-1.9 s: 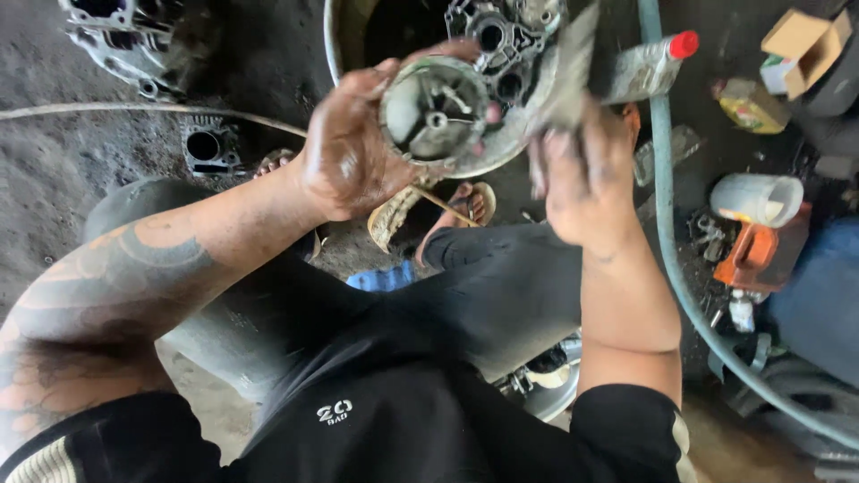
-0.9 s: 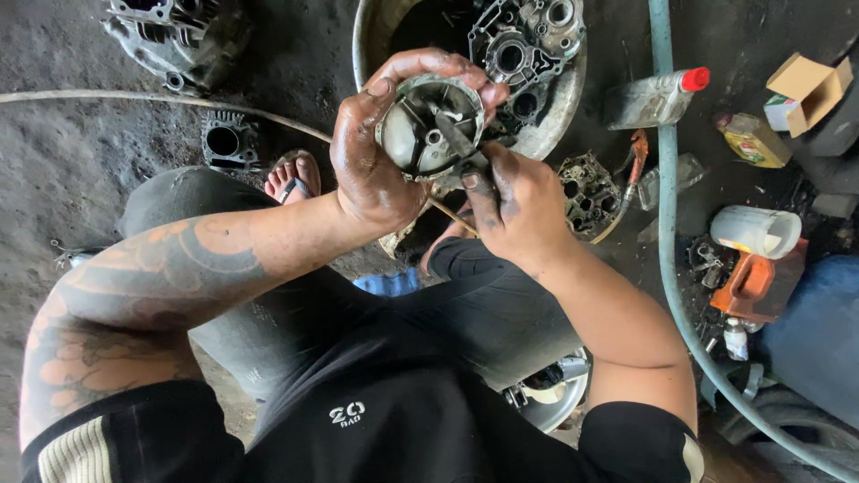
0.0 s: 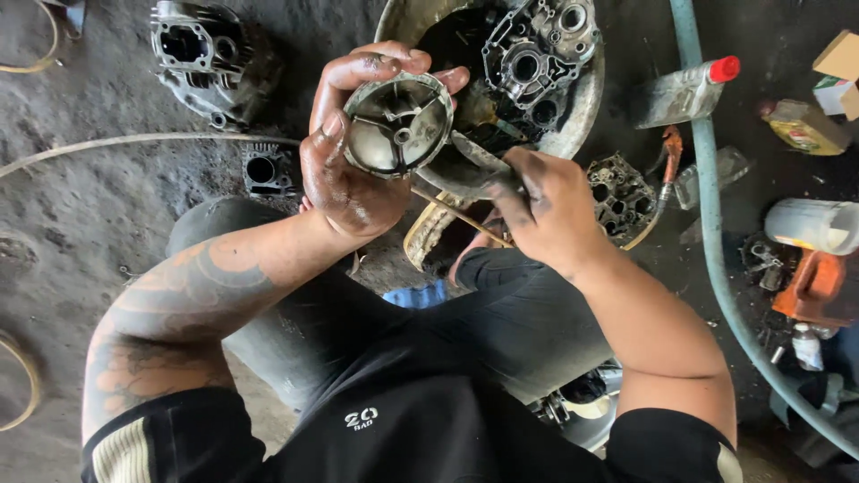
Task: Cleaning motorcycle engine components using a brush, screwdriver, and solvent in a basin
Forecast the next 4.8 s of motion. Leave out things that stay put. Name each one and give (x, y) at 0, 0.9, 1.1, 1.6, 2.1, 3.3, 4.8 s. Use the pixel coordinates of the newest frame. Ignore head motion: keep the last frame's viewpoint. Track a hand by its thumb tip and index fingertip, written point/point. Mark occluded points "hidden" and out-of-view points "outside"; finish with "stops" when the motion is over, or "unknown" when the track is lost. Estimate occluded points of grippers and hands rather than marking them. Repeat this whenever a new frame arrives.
round metal engine cover: (399, 126) (469, 160) (459, 157) (458, 174) (448, 174) (461, 148) (448, 167)
flat metal scraper blade: (481, 157) (525, 98) (519, 119) (469, 152) (520, 86) (466, 144) (489, 169)
left hand: (338, 122)/(390, 79) (441, 123)/(486, 115) (422, 107)/(477, 111) (461, 183)/(452, 149) (433, 158)/(432, 145) (445, 109)/(442, 133) (473, 195)/(477, 174)
right hand: (489, 183)/(497, 192) (506, 147)/(499, 134) (529, 158)/(513, 161) (494, 169)/(510, 115) (535, 131)/(598, 62) (492, 160)/(493, 107) (500, 169)/(517, 138)

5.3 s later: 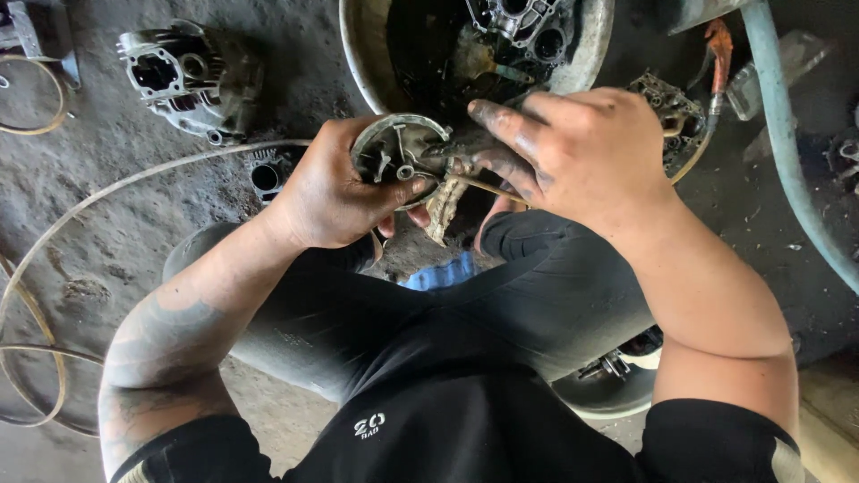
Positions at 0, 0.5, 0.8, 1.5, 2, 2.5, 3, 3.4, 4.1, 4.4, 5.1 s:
round metal engine cover: (400, 154) (402, 154) (397, 150) (395, 151) (393, 152) (385, 149) (383, 144) (390, 149) (404, 146) (407, 146) (398, 152)
flat metal scraper blade: (459, 148) (458, 146) (459, 129) (459, 149) (453, 155) (443, 153) (443, 148) (434, 142) (445, 131) (458, 127) (456, 136)
left hand: (435, 187)/(435, 154) (435, 177)/(434, 150) (434, 174)/(429, 153) (423, 176)/(433, 145) (427, 173)/(429, 144) (416, 172)/(420, 141) (420, 162)/(422, 129) (428, 166)/(427, 127) (443, 164)/(443, 123) (443, 162)/(435, 124) (437, 174)/(432, 128)
right hand: (474, 150)/(476, 109) (472, 150)/(477, 103) (469, 140)/(493, 84) (479, 158)/(487, 105) (483, 163)/(489, 111) (475, 164)/(483, 113) (483, 158)/(482, 140) (481, 153)/(488, 144) (468, 143)/(471, 135) (474, 143)/(482, 157) (489, 152)/(495, 145)

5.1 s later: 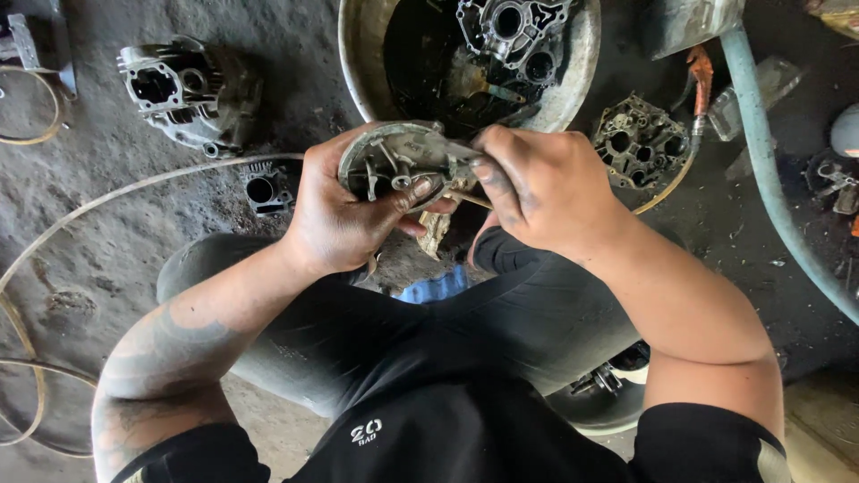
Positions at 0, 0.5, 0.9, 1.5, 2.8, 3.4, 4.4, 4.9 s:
round metal engine cover: (393, 164) (397, 153) (397, 164) (386, 167) (398, 147) (412, 132) (341, 152) (351, 149)
flat metal scraper blade: (450, 149) (443, 145) (455, 147) (457, 158) (500, 104) (510, 111) (390, 171) (390, 179)
left hand: (431, 185)/(427, 141) (435, 170)/(426, 132) (438, 180)/(427, 137) (430, 177)/(418, 127) (428, 165)/(384, 123) (424, 167)/(396, 74) (255, 157)/(305, 97) (270, 135)/(320, 87)
right hand: (482, 165)/(487, 158) (467, 167)/(467, 155) (484, 159)/(491, 165) (492, 179)/(499, 197) (468, 165)/(479, 160) (482, 155)/(496, 160) (417, 192)/(426, 159) (411, 190)/(411, 114)

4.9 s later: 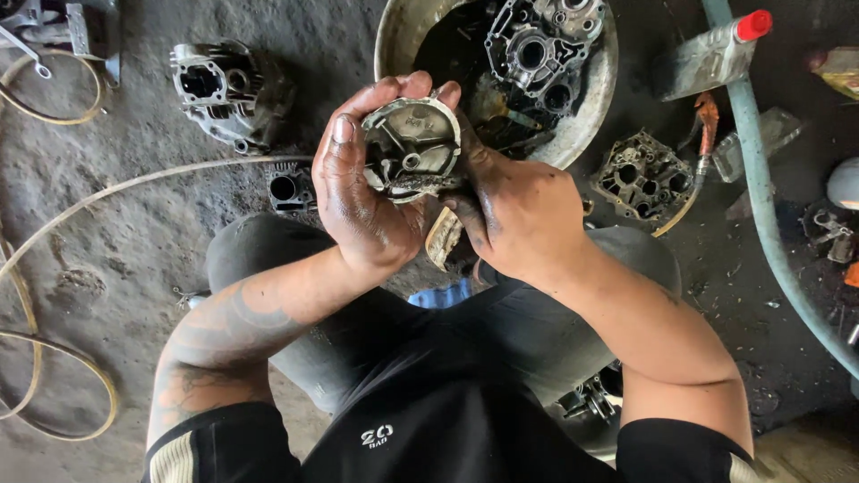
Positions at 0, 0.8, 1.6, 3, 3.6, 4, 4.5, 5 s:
round metal engine cover: (409, 148) (408, 160) (409, 163) outside (520, 120) (536, 122) (559, 133) (555, 140)
flat metal scraper blade: (427, 182) (421, 203) (422, 196) (614, 25) (533, 129) (539, 139) (553, 152) (553, 149)
left hand: (345, 129)/(390, 93) (339, 141)/(390, 109) (341, 146)/(383, 120) outside (464, 125)/(492, 93) (554, 163)/(518, 82) (553, 157)/(550, 116) (568, 161)/(555, 148)
right hand: (445, 194)/(453, 126) (441, 212)/(450, 171) (432, 205)/(456, 137) (598, 83)/(566, 109) (556, 149)/(586, 89) (567, 159)/(597, 103) (588, 177)/(614, 125) (586, 180)/(603, 141)

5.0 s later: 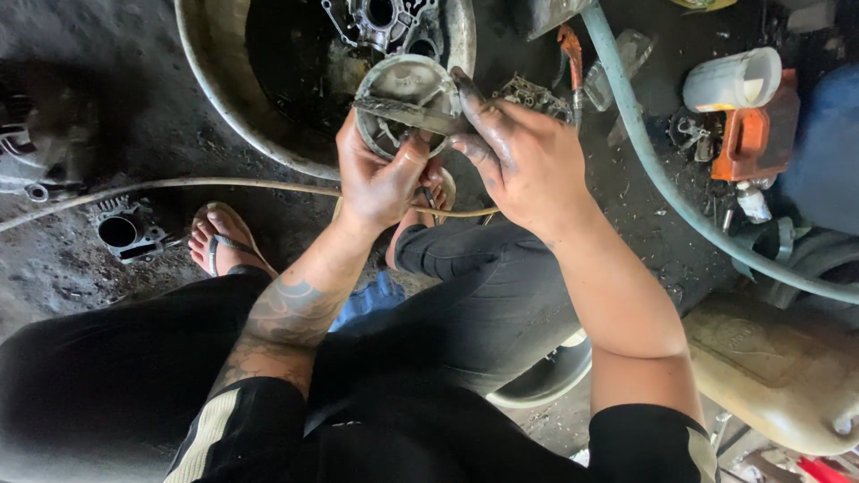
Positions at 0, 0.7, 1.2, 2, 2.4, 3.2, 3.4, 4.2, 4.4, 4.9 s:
round metal engine cover: (407, 105) (397, 117) (374, 112) (369, 102) (359, 90) (340, 89) (345, 93) (339, 96) (327, 84) (334, 109)
flat metal scraper blade: (409, 115) (474, 136) (429, 131) (427, 105) (434, 130) (421, 121) (414, 109) (428, 113) (419, 98) (417, 135)
left hand: (428, 127)/(410, 114) (418, 138)/(411, 128) (381, 151)/(334, 98) (374, 135)/(337, 97) (364, 128)/(328, 86) (351, 123)/(304, 84) (350, 114)/(303, 78) (344, 119)/(308, 70) (335, 113)/(271, 39) (337, 135)/(282, 76)
right hand: (457, 143)/(461, 94) (507, 150)/(474, 113) (464, 158)/(475, 144) (450, 123)/(504, 131) (457, 146)/(498, 153) (442, 137)/(490, 150) (446, 131)/(487, 135) (446, 128)/(488, 131) (434, 123)/(492, 105) (444, 164)/(484, 141)

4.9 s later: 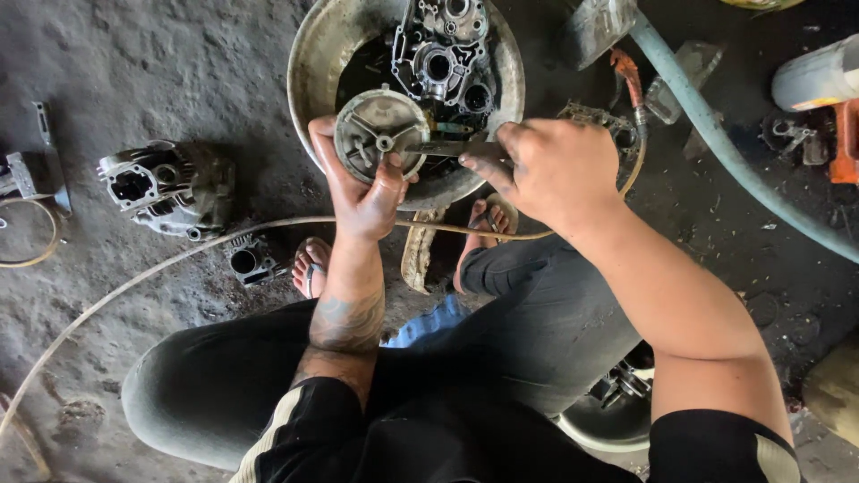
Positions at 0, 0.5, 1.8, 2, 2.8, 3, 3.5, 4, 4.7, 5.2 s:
round metal engine cover: (383, 136) (397, 151) (362, 147) (372, 145) (385, 125) (387, 125) (392, 137) (379, 139) (366, 122) (383, 119)
flat metal scraper blade: (450, 149) (451, 163) (441, 158) (457, 124) (446, 157) (466, 156) (472, 155) (485, 131) (462, 119) (436, 132)
left hand: (385, 155)/(345, 116) (403, 180)/(367, 140) (379, 161)/(323, 147) (382, 165)/(336, 149) (392, 148)/(369, 115) (390, 144)/(375, 119) (386, 157)/(382, 110) (379, 156)/(366, 113) (367, 137)/(347, 98) (379, 142)/(388, 107)
right hand: (472, 169)/(511, 150) (460, 183)/(504, 143) (467, 182)/(504, 154) (466, 142)/(516, 122) (457, 168)/(510, 139) (456, 175)/(522, 150) (470, 170)/(545, 157) (505, 141)/(536, 136) (490, 140)/(510, 145) (471, 146)/(484, 139)

